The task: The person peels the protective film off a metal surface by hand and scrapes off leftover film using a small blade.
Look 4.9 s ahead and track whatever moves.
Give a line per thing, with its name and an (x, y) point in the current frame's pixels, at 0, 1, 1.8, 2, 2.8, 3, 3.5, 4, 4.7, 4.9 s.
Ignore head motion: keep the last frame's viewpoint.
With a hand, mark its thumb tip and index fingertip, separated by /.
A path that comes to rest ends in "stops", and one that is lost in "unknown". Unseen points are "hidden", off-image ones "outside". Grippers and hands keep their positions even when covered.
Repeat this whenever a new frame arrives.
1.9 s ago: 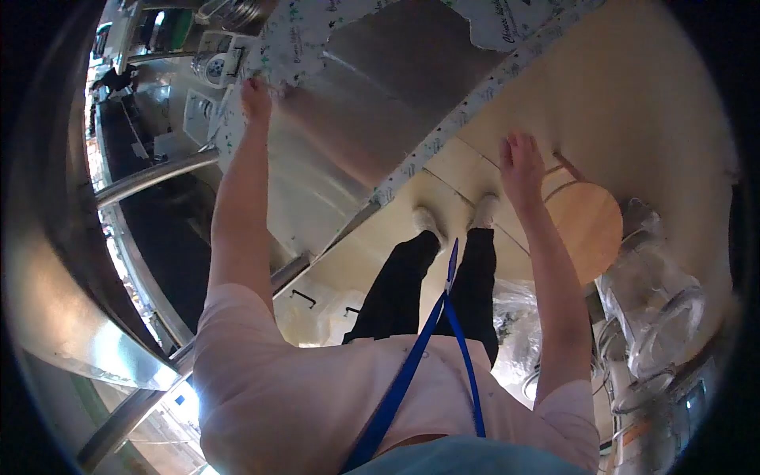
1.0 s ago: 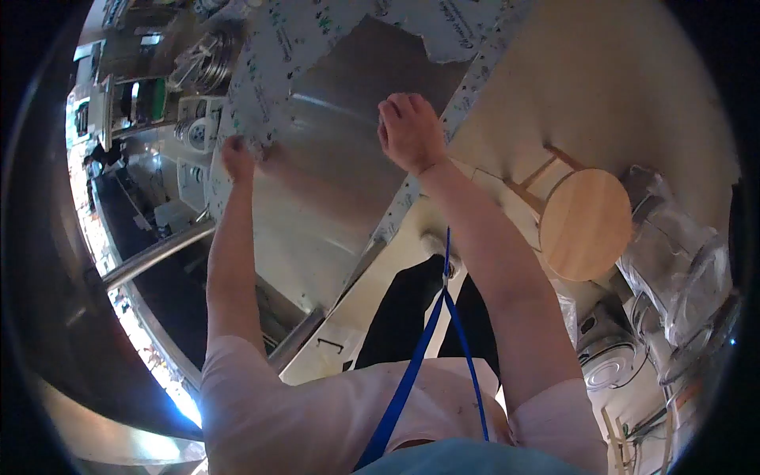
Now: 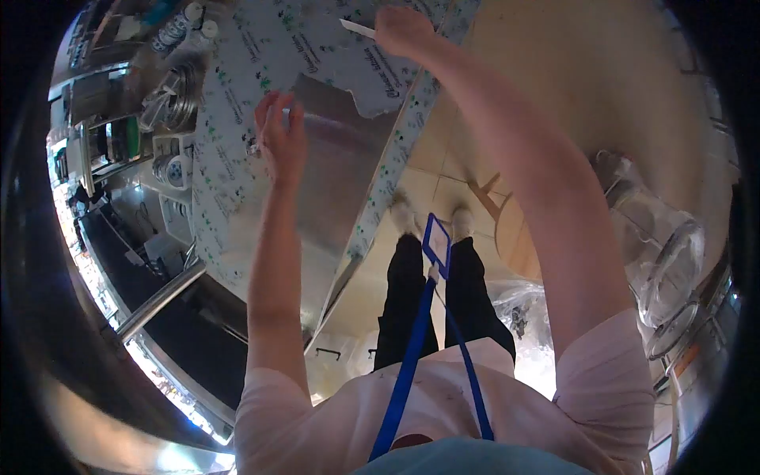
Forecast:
small flat metal blade: (360, 28) (369, 122) (377, 116) (379, 111) (376, 117) (377, 110) (388, 96) (396, 92) (405, 73) hidden
left hand: (296, 105)/(290, 97) (350, 132)/(349, 124) (358, 126)/(364, 117) (358, 122)/(367, 114) (355, 127)/(363, 121) (355, 120)/(364, 112) (365, 106)/(374, 101) (373, 105)/(385, 93) (382, 97)/(391, 84) (374, 31)/(386, 19)
right hand: (383, 16)/(388, 18) (389, 128)/(394, 134) (393, 120)/(388, 136) (394, 114)/(391, 130) (391, 120)/(388, 137) (396, 110)/(391, 129) (406, 96)/(398, 114) (414, 84)/(411, 99) (418, 69)/(426, 87) (427, 2)/(425, 0)

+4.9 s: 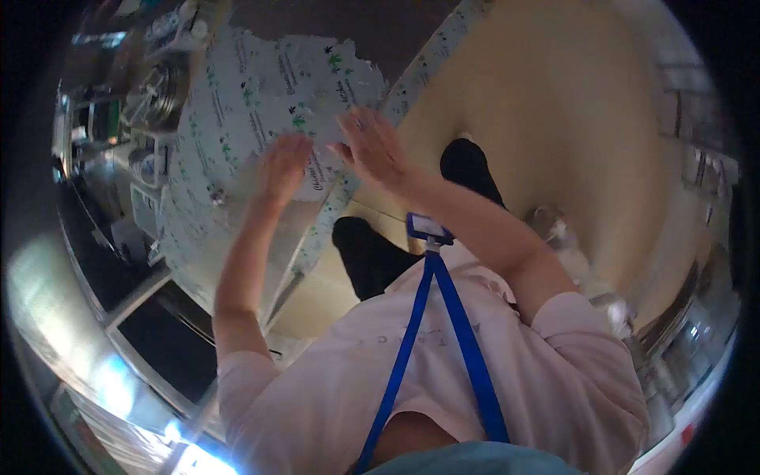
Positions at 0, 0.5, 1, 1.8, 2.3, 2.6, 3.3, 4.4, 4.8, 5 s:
small flat metal blade: hidden hidden hidden (296, 228) (299, 222) (303, 209) (300, 206) (300, 212) (305, 207) (305, 206)
left hand: (301, 154)/(310, 144) (315, 93)/(310, 82) (281, 223)/(277, 214) (285, 210)/(288, 214) (286, 206)/(289, 209) (285, 194)/(289, 197) (284, 195)/(287, 199) (286, 199)/(288, 202) (294, 196)/(297, 201) (293, 196)/(295, 198)
right hand: (340, 139)/(343, 130) (381, 47)/(383, 42) (314, 204)/(307, 202) (321, 224)/(319, 220) (315, 213)/(317, 225) (317, 210)/(319, 224) (314, 204)/(315, 218) (314, 206)/(316, 217) (320, 199)/(325, 213) (319, 197)/(324, 211)

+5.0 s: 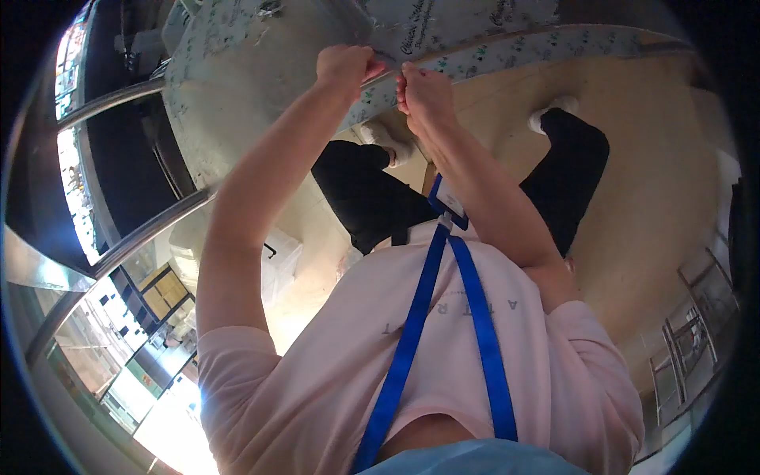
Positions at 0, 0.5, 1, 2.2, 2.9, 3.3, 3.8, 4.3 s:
small flat metal blade: (385, 58) (382, 63) outside outside outside outside outside hidden
left hand: (368, 47)/(367, 51) (363, 51)/(365, 58) (370, 50)/(376, 44) (360, 46)/(373, 36) outside (356, 12)/(371, 7) outside outside
right hand: (404, 63)/(400, 81) (411, 61)/(406, 83) (471, 10)/(480, 9) (390, 53)/(395, 45) (411, 13)/(417, 12) outside (384, 1)/outside outside

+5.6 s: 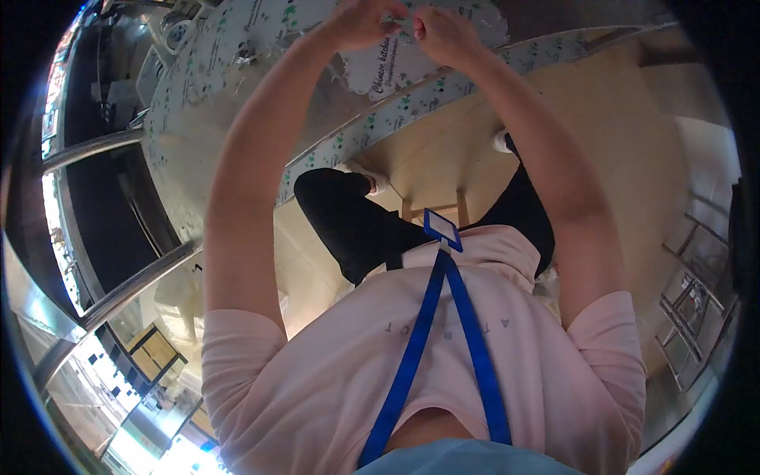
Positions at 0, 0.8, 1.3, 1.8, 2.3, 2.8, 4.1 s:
small flat metal blade: hidden (343, 57) (360, 49) (359, 109) (373, 103) (376, 98) (390, 66)
left hand: (401, 19)/(405, 20) (328, 47)/(331, 44) (287, 38)/(291, 33) (358, 100)/(356, 108) (361, 94)/(360, 99) (360, 95)/(361, 101) (384, 67)/(387, 74)
right hand: (417, 33)/(428, 36) (373, 49)/(396, 45) (384, 52)/(389, 61) (376, 113)/(377, 124) (385, 101)/(387, 110) (388, 96)/(388, 105) (411, 80)/(404, 92)

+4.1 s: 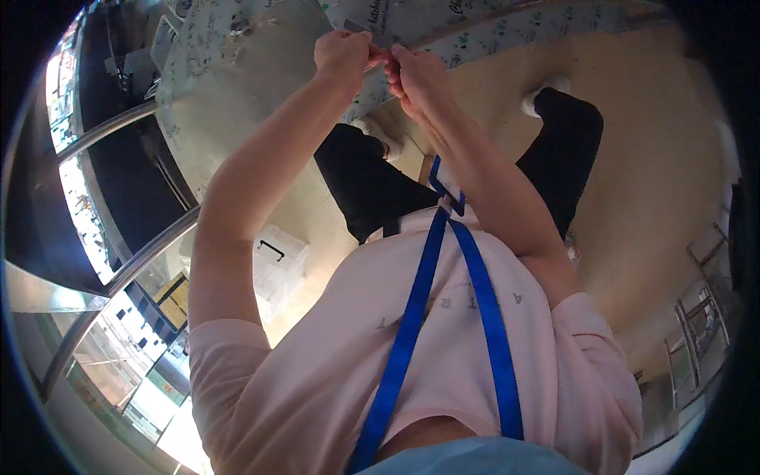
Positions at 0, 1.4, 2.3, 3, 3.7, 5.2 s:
small flat metal blade: (367, 34) (369, 38) (369, 35) (372, 27) (362, 19) (387, 76)
left hand: (368, 33)/(371, 41) (371, 39)/(369, 44) (370, 36)/(369, 40) (369, 27)/(370, 33) (349, 18)/(355, 26) (366, 27)/(381, 22)
right hand: (396, 47)/(387, 60) (400, 54)/(387, 65) (400, 46)/(389, 58) (395, 44)/(387, 57) (392, 30)/(382, 46) (416, 79)/(415, 98)

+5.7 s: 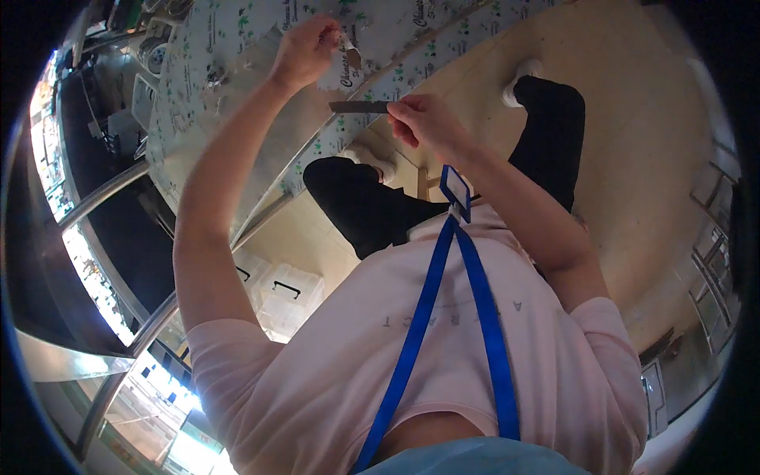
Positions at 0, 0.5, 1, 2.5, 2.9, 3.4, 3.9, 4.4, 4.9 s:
small flat metal blade: (360, 107) (355, 78) (353, 80) (329, 99) (328, 92) (329, 91) (328, 83) (337, 97) (339, 90)
left hand: (331, 35)/(337, 29) (345, 46)/(347, 34) (339, 40)/(344, 35) (313, 92)/(319, 95) (312, 83)/(320, 90) (311, 79)/(319, 87) (317, 79)/(318, 90) (324, 90)/(331, 97) (327, 88)/(333, 96)
right hand: (391, 105)/(393, 123) (385, 80)/(381, 100) (381, 82)/(378, 101) (345, 96)/(343, 104) (344, 93)/(339, 102) (345, 90)/(339, 100) (342, 89)/(336, 98) (349, 93)/(345, 107) (349, 87)/(345, 101)

